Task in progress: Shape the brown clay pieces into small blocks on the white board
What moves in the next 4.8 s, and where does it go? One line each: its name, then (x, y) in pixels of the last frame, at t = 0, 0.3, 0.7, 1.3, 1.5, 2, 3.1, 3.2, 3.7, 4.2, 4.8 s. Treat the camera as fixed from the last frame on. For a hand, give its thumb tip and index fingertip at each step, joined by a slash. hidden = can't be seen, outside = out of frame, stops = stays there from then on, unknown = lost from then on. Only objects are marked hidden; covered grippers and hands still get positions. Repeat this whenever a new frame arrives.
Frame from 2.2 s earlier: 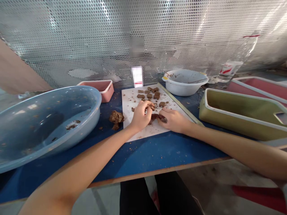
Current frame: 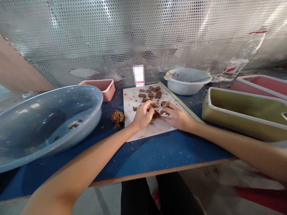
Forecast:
left hand: (153, 109)/(157, 107) (152, 109)/(157, 107) (152, 109)/(157, 107) (153, 109)/(157, 107) (153, 110)/(157, 107) (151, 108)/(156, 106) (159, 121)/(154, 113) (158, 121)/(154, 115) (157, 119)/(155, 117) stops
right hand: (160, 117)/(159, 115) (160, 117)/(159, 115) (160, 118)/(158, 116) (160, 118)/(158, 116) (160, 118)/(159, 115) (161, 118)/(159, 115) (165, 115)/(160, 112) (164, 116)/(158, 113) (161, 120)/(154, 116) stops

